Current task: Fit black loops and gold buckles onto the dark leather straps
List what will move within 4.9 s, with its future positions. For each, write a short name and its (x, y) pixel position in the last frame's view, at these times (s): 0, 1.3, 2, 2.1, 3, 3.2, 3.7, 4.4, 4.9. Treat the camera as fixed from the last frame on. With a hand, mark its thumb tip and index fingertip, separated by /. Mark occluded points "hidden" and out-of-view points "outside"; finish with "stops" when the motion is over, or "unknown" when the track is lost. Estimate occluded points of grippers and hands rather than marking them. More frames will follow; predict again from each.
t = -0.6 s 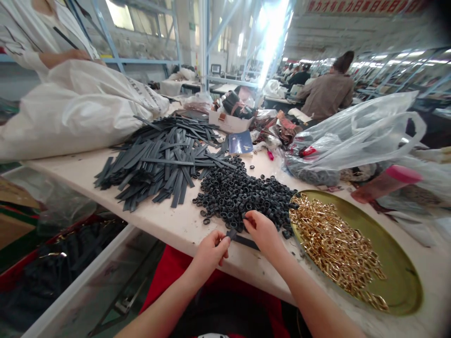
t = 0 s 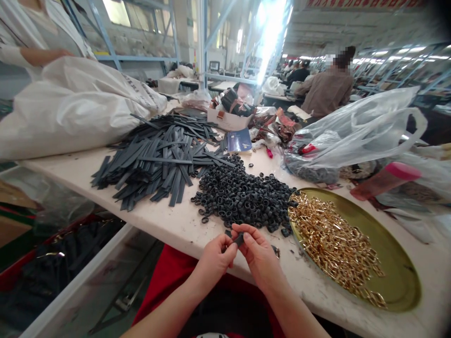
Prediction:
dark leather strap: (236, 242) (233, 261) (229, 265) (228, 266) (237, 313) (241, 310) (249, 243) (240, 238) (249, 241)
dark leather strap: hidden hidden hidden hidden hidden hidden hidden (156, 192) (136, 209)
small black loop: (240, 237) (238, 259) hidden hidden hidden hidden hidden hidden hidden
left hand: (238, 242)/(233, 250) (235, 266)/(241, 257) (233, 269)/(233, 265) (233, 272)/(240, 257) (241, 316)/(250, 300) (243, 316)/(244, 326) (248, 248)/(246, 240) (160, 194)/(154, 195) (117, 220)/(105, 214)
right hand: (244, 233)/(240, 227) (243, 254)/(241, 255) (239, 257)/(243, 266) (240, 252)/(246, 261) (244, 302)/(244, 310) (247, 302)/(243, 305) (259, 251)/(260, 242) (255, 250)/(258, 236) (205, 223)/(204, 225)

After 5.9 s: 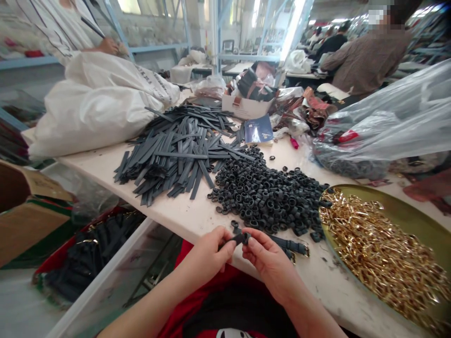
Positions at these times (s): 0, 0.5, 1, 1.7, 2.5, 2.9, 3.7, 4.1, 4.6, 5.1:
dark leather strap: (231, 243) (252, 287) (246, 276) (266, 262) (259, 246) (257, 246) (267, 280) (266, 286) (260, 279) (229, 240)
small black loop: (245, 238) (273, 281) (263, 256) (285, 257) hidden hidden hidden hidden hidden hidden
gold buckle: hidden hidden hidden hidden (273, 252) (268, 249) (265, 281) (264, 286) (258, 278) hidden
left hand: (235, 243)/(233, 249) (255, 296)/(263, 272) (254, 268)/(260, 252) (273, 258)/(273, 263) (270, 251)/(269, 253) (266, 252)/(268, 252) (269, 288)/(264, 300) (273, 291)/(267, 302) (266, 286)/(257, 302) (233, 241)/(232, 235)
right hand: (249, 238)/(243, 231) (270, 270)/(263, 263) (335, 227)/(336, 218) (351, 221)/(350, 227) (274, 260)/(271, 240) (268, 253)/(261, 242) (276, 273)/(269, 281) (274, 275)/(269, 287) (264, 274)/(265, 280) (243, 226)/(243, 228)

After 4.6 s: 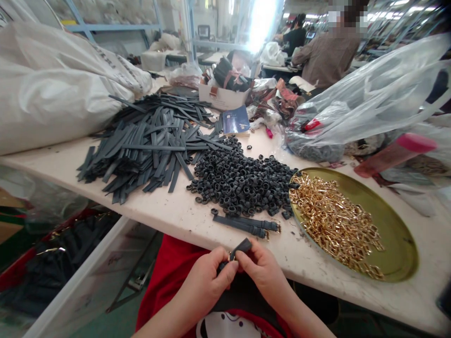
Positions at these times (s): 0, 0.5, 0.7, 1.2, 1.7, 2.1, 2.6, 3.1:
dark leather strap: (233, 257) (205, 227) (197, 227) (200, 232) (210, 242) (211, 239) (215, 243) (223, 270)
gold buckle: (231, 256) hidden hidden hidden hidden hidden (207, 241) (234, 261)
small black loop: (214, 212) (214, 212) (215, 214) (218, 220) (220, 231) (221, 233) (221, 240) hidden
left hand: (237, 262)/(230, 277) (208, 226)/(209, 222) (199, 224)/(199, 220) (200, 234)/(200, 237) (212, 242)/(210, 249) (212, 238)/(212, 248) (215, 247)/(217, 237) (228, 266)/(225, 263)
right hand: (236, 252)/(238, 258) (218, 212)/(219, 215) (215, 210)/(213, 213) (211, 226)/(218, 223) (219, 233)/(222, 230) (218, 228)/(217, 235) (227, 234)/(224, 246) (235, 271)/(232, 275)

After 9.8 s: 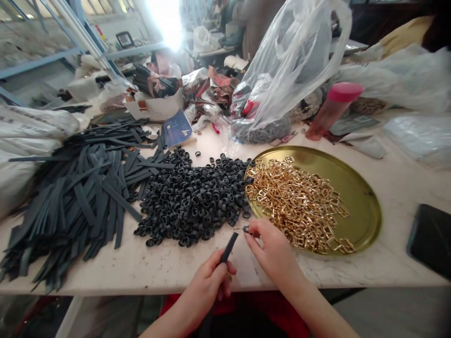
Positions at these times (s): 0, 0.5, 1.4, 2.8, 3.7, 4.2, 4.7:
dark leather strap: (221, 265) (235, 297) (217, 306) hidden hidden (210, 270) (210, 282)
small black loop: (247, 229) (258, 273) (226, 299) hidden hidden hidden hidden
gold buckle: hidden hidden hidden hidden (279, 188) (225, 268) (225, 283)
left hand: (230, 264)/(235, 257) (235, 294)/(235, 305) (215, 307)/(214, 321) unknown
right hand: (248, 234)/(249, 237) (263, 274)/(258, 259) (227, 297)/(227, 295) (286, 164)/(288, 157) (281, 193)/(276, 190) (227, 266)/(225, 248) (226, 291)/(230, 277)

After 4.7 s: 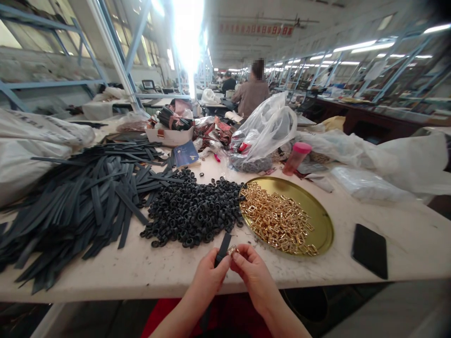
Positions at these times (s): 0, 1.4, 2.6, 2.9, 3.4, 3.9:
dark leather strap: (221, 253) (223, 280) (199, 252) (212, 269) (220, 284) (213, 278)
gold buckle: (233, 252) (222, 282) hidden hidden hidden (231, 266)
small black loop: hidden hidden (210, 242) (218, 265) (226, 282) hidden
left hand: (232, 256)/(229, 260) (225, 280)/(220, 290) (201, 255)/(203, 265) (218, 271)/(219, 281) (222, 282)/(219, 274) (221, 281)/(220, 281)
right hand: (234, 253)/(235, 251) (228, 277)/(228, 283) (210, 241)/(213, 245) (218, 262)/(219, 262) (232, 271)/(224, 278) (224, 265)/(230, 276)

